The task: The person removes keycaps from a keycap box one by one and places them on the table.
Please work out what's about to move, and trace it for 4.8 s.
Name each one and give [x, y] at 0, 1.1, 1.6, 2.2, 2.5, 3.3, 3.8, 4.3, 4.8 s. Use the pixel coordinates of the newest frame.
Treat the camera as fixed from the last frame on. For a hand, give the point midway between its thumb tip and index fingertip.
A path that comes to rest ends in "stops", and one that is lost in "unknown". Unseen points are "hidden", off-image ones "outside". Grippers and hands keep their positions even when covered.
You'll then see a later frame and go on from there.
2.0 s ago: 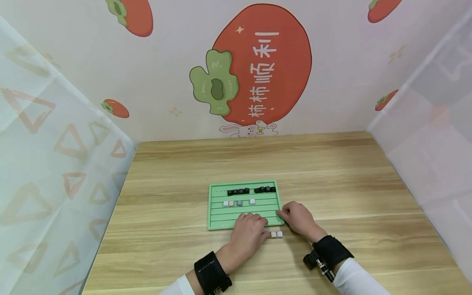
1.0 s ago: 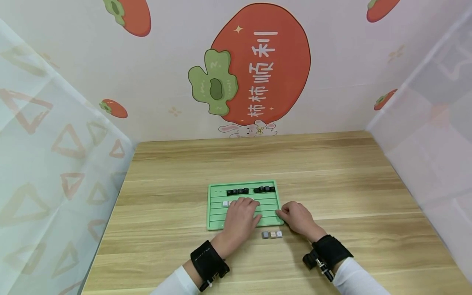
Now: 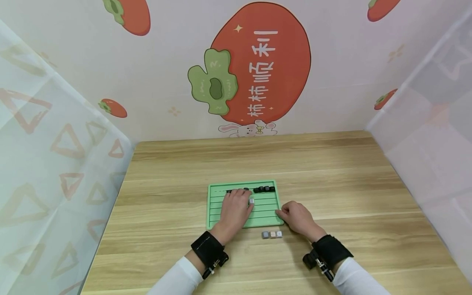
white keycap: [251, 201] [253, 201] [253, 200] [254, 203] [255, 205] [258, 213] [256, 216] [258, 222] [259, 230]
left hand: [249, 199] [250, 203] [250, 203] [252, 204] [254, 207] [256, 215] [255, 217] [255, 223] [256, 232]

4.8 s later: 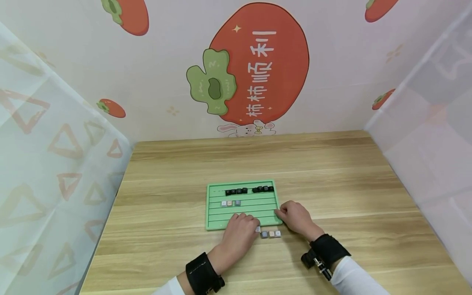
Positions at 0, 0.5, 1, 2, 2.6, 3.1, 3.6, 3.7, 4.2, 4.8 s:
left hand: [255, 232] [256, 235] [255, 236] [256, 236] [256, 226] [250, 218] [245, 210] [244, 209] [239, 201] [236, 201]

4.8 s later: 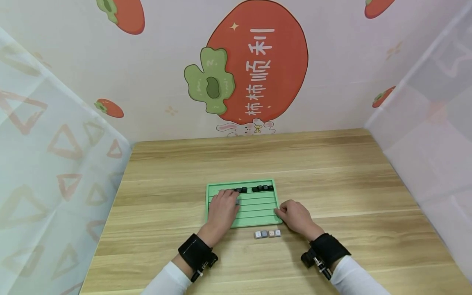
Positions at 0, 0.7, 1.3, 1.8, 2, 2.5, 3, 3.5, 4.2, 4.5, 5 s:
gray keycap: [237, 202] [238, 202] [239, 202] [239, 202] [240, 203] [240, 207] [241, 212] [244, 218] [247, 226] [249, 231] [251, 235]
left hand: [236, 201] [235, 203] [235, 203] [236, 202] [237, 204] [238, 208] [239, 213] [242, 220] [245, 229] [247, 233] [249, 237]

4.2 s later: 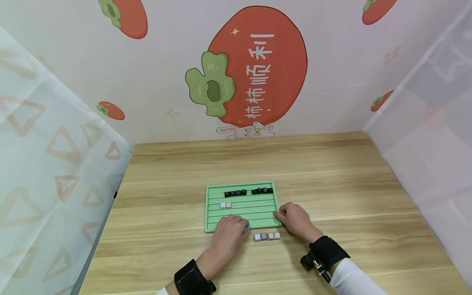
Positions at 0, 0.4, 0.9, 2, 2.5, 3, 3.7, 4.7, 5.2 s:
gray keycap: [247, 228] [249, 233] [251, 237] stops
left hand: [244, 231] [247, 235] [249, 239] [249, 239] [248, 236] [246, 229] [235, 218] [224, 205] [225, 204]

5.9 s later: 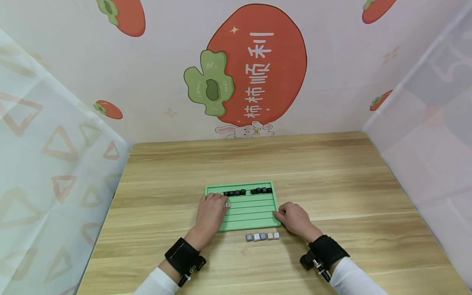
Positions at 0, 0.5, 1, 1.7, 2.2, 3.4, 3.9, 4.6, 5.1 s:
pale pink keycap: [227, 205] [228, 205] [228, 204] [228, 203] [230, 206] [233, 218] [236, 223] [239, 232] [241, 237]
left hand: [224, 204] [224, 205] [225, 204] [225, 205] [227, 207] [232, 219] [234, 226] [236, 233] [237, 238]

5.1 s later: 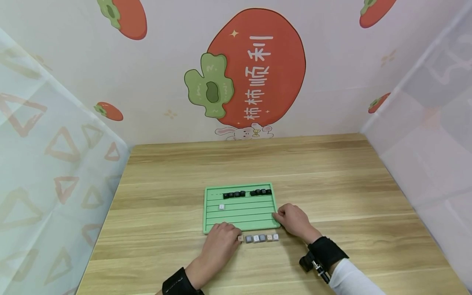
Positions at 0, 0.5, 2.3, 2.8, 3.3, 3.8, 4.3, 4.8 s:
left hand: [237, 240] [238, 242] [237, 234] [232, 227] [227, 222] [223, 215] [221, 209] [219, 208]

